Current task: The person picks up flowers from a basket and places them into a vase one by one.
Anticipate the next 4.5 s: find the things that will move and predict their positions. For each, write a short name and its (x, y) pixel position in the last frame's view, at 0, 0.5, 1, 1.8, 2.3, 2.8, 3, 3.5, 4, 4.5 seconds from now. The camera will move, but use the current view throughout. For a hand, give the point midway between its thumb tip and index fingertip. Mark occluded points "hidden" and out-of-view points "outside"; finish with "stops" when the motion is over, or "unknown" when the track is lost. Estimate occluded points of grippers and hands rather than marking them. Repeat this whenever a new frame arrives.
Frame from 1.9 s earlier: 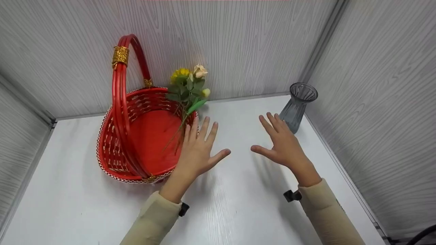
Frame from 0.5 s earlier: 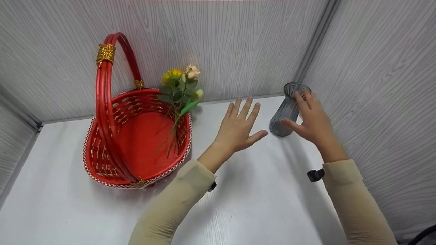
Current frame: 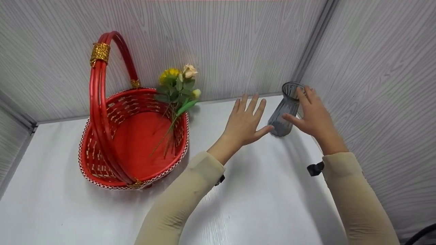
gray ribbed glass vase: (286, 111) (286, 111) (286, 111) (286, 111) (288, 110) (285, 110) (283, 110) (278, 112) (272, 113) (264, 114)
right hand: (288, 99) (288, 97) (292, 96) (299, 91) stops

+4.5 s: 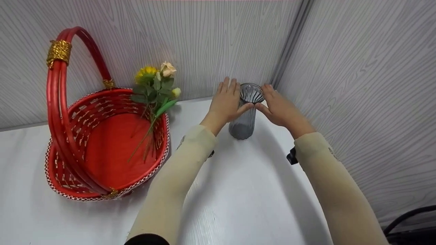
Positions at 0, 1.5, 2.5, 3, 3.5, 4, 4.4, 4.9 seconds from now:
gray ribbed glass vase: (246, 112) (225, 116) (214, 118) (209, 119) stops
left hand: (242, 91) (220, 96) (207, 98) (202, 98) (199, 93) (172, 114) (158, 137) (125, 166)

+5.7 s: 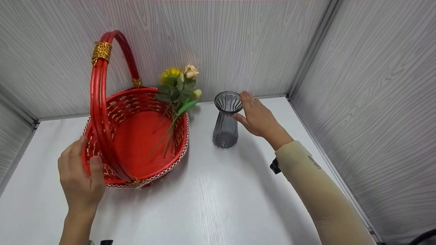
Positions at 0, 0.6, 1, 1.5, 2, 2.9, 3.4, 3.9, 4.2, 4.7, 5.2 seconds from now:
left hand: (91, 142) (95, 139) (96, 141) (98, 141) (97, 142) (100, 141) (100, 140) unknown
right hand: (235, 101) (235, 101) (235, 101) (229, 97) (185, 117) (175, 119) (167, 118) (168, 118) (168, 118) (163, 116) (163, 115)

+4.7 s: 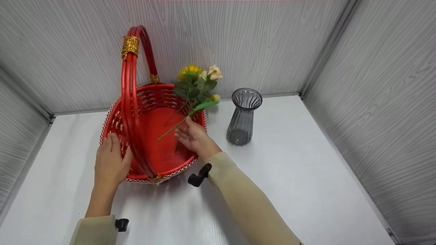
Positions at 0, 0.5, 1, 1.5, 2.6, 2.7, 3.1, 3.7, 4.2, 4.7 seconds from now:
yellow-white tulip: (192, 113) (192, 112) (192, 113) (192, 113) (202, 110) (202, 109) (209, 108) (233, 93) (251, 75) (269, 55)
right hand: (183, 115) (182, 115) (181, 115) (183, 112) (192, 115) (193, 115) (202, 117) (226, 101) (242, 86) (258, 68)

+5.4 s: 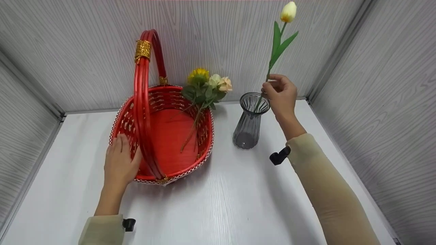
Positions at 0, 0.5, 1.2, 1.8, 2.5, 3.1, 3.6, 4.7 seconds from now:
yellow-white tulip: (271, 65) (261, 72) (255, 85) (253, 90) (252, 103) stops
right hand: (262, 78) (255, 82) (252, 91) (253, 96) (246, 94) (212, 106) (199, 116) (180, 120)

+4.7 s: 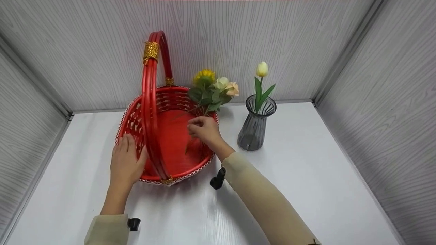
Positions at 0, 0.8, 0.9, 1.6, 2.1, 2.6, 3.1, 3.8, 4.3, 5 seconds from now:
peach rose with leaves: (213, 105) (213, 105) (213, 105) (212, 103) (214, 105) (212, 105) (209, 105) (203, 99) (194, 102) (193, 101)
right hand: (186, 122) (183, 108) (182, 108) (186, 109) (189, 106) (189, 103) (189, 106) (185, 106) (180, 111) (185, 114)

